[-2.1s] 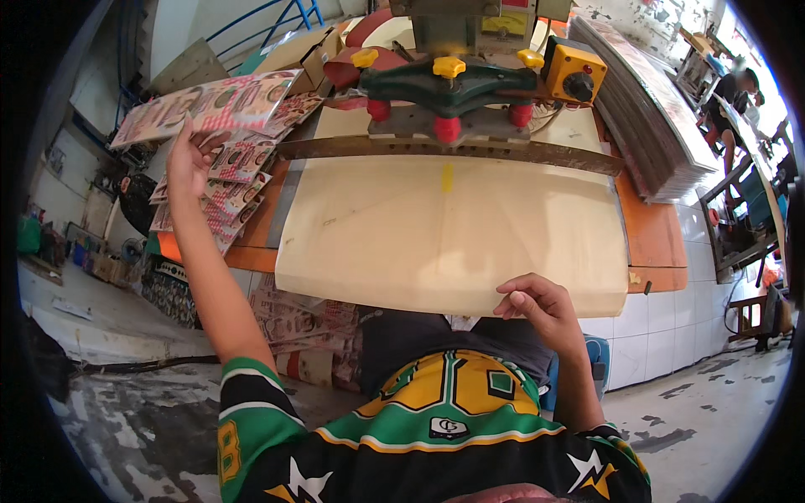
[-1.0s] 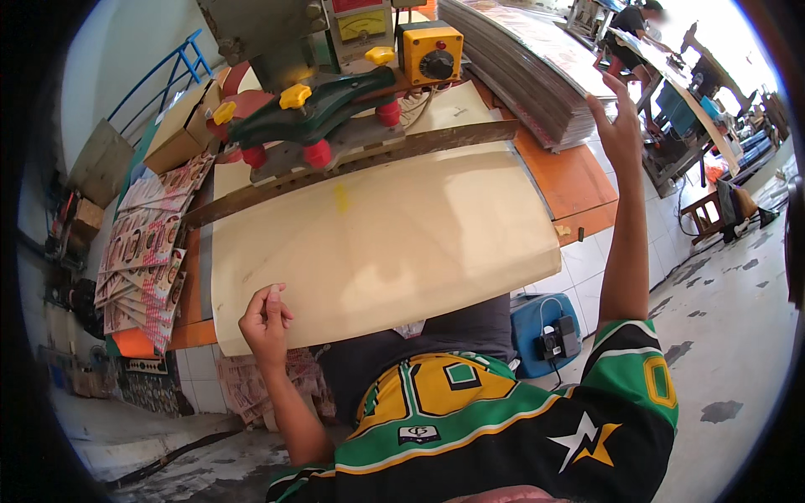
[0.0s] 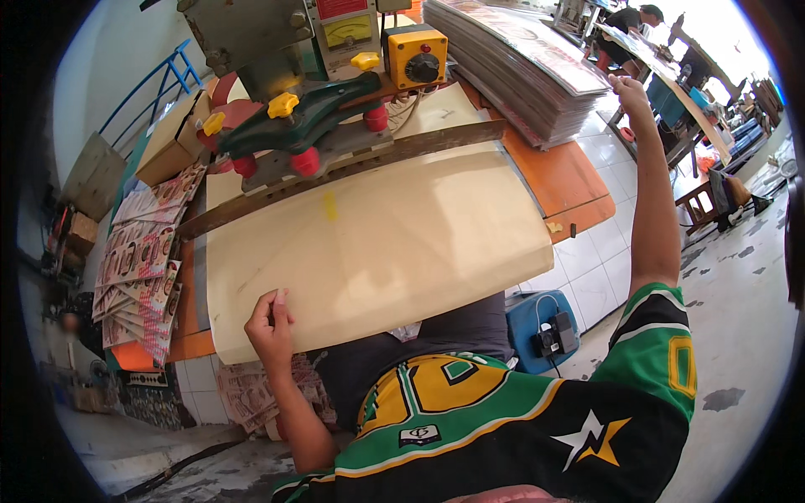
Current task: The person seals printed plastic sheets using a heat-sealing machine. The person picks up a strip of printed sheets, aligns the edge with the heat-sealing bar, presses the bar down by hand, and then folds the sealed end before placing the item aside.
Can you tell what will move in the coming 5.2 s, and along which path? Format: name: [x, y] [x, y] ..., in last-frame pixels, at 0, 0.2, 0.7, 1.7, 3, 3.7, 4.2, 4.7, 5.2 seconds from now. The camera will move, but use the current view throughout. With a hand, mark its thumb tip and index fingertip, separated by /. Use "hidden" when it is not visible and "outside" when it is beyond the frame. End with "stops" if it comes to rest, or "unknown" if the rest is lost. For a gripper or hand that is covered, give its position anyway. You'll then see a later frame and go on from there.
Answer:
printed plastic-sleeved food advertising strip: [533, 38] [535, 37] [536, 46] [540, 53] [604, 79] [401, 253] [370, 258] [375, 268] [374, 254]
left hand: [279, 296]/[285, 295] [280, 296]/[285, 294] [280, 295]/[285, 294] [281, 293]/[285, 294] [285, 293]/[287, 291] [238, 307]/[240, 292] [202, 287]/[209, 267] [202, 285]/[214, 286] [193, 284]/[198, 277]
right hand: [609, 71]/[613, 89] [613, 56]/[609, 69] [624, 89]/[614, 93] [615, 106]/[589, 116] [689, 223]/[684, 209] [554, 190]/[539, 181] [505, 181]/[487, 177] [499, 176]/[490, 188] [517, 179]/[515, 186]

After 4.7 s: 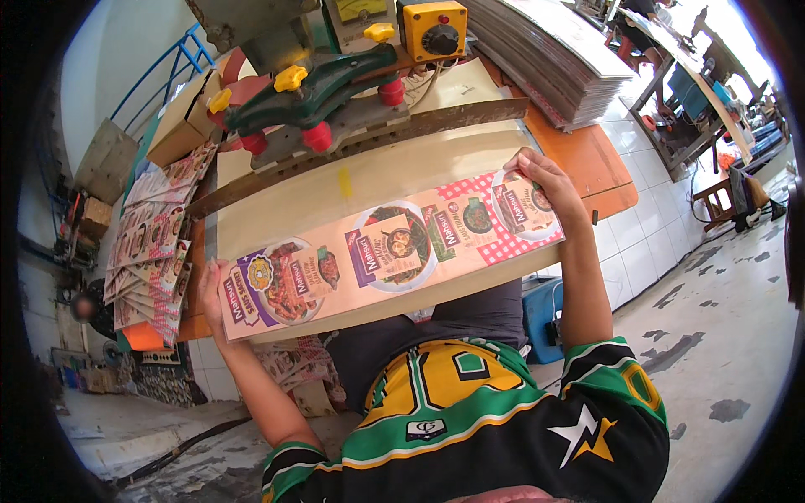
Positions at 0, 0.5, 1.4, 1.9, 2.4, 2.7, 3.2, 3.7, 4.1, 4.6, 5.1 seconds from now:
printed plastic-sleeved food advertising strip: [390, 248] [389, 234] [376, 193] [376, 185] [376, 186] [375, 185] [368, 188] [371, 189] stops
left hand: [213, 264]/[224, 265] [202, 264]/[209, 257] [231, 244]/[234, 230] [232, 233]/[235, 227] stops
right hand: [522, 157]/[512, 170] [541, 161]/[539, 169] [502, 155]/[501, 146] [498, 146]/[497, 140] stops

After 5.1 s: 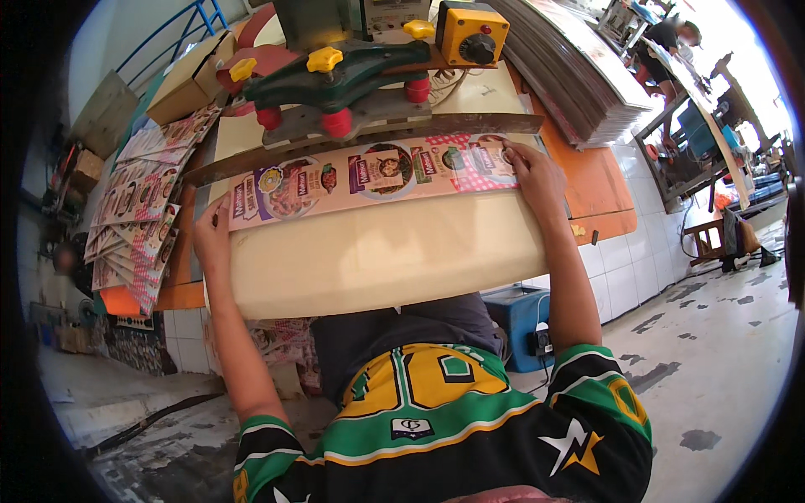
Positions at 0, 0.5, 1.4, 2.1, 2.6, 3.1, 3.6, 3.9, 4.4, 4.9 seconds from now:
left hand: [226, 199]/[225, 196] [225, 200]/[224, 197] [235, 235]/[233, 220] stops
right hand: [510, 153]/[510, 146] [510, 153]/[510, 145] [518, 168]/[515, 158] stops

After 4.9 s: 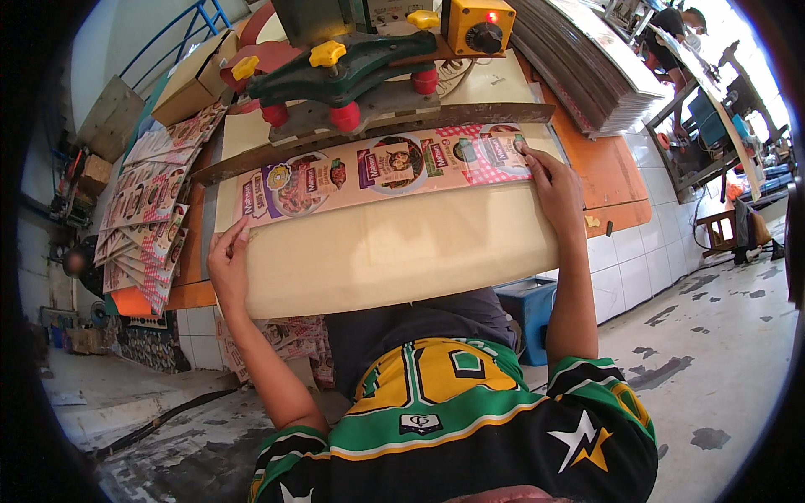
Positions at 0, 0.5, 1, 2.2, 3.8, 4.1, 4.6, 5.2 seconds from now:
printed plastic-sleeved food advertising strip: [387, 166] [388, 166] [387, 167] [388, 166] [389, 167] [389, 167] [389, 170] [396, 187]
left hand: [246, 231]/[242, 217] [246, 230]/[242, 217] [245, 232]/[241, 218] [241, 197]/[241, 183] [240, 199]/[240, 184] [241, 196]/[239, 186] [241, 200]/[239, 190] [232, 227]/[215, 213]
right hand: [531, 158]/[528, 150] [532, 159]/[528, 149] [531, 159]/[527, 150] [520, 140]/[519, 134] [522, 141]/[519, 130] [523, 142]/[521, 131] [524, 145]/[523, 132] [553, 164]/[549, 153]

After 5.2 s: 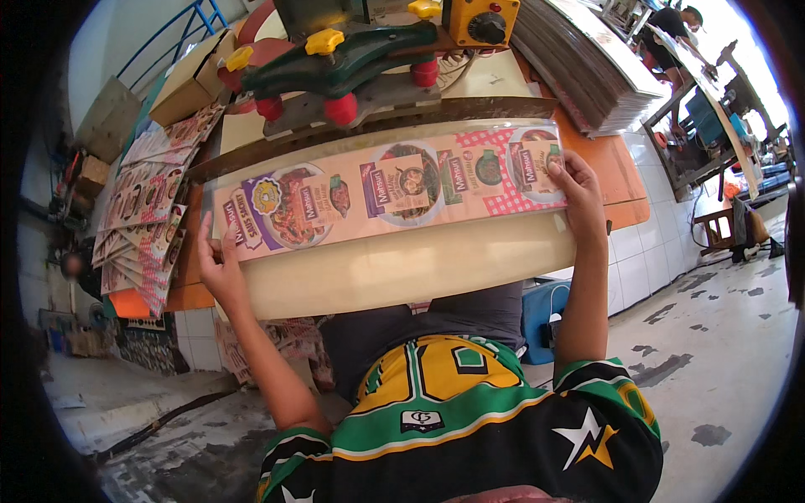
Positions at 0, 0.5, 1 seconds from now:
left hand: [230, 227]/[213, 214] [225, 237]/[224, 232] [219, 238]/[222, 239]

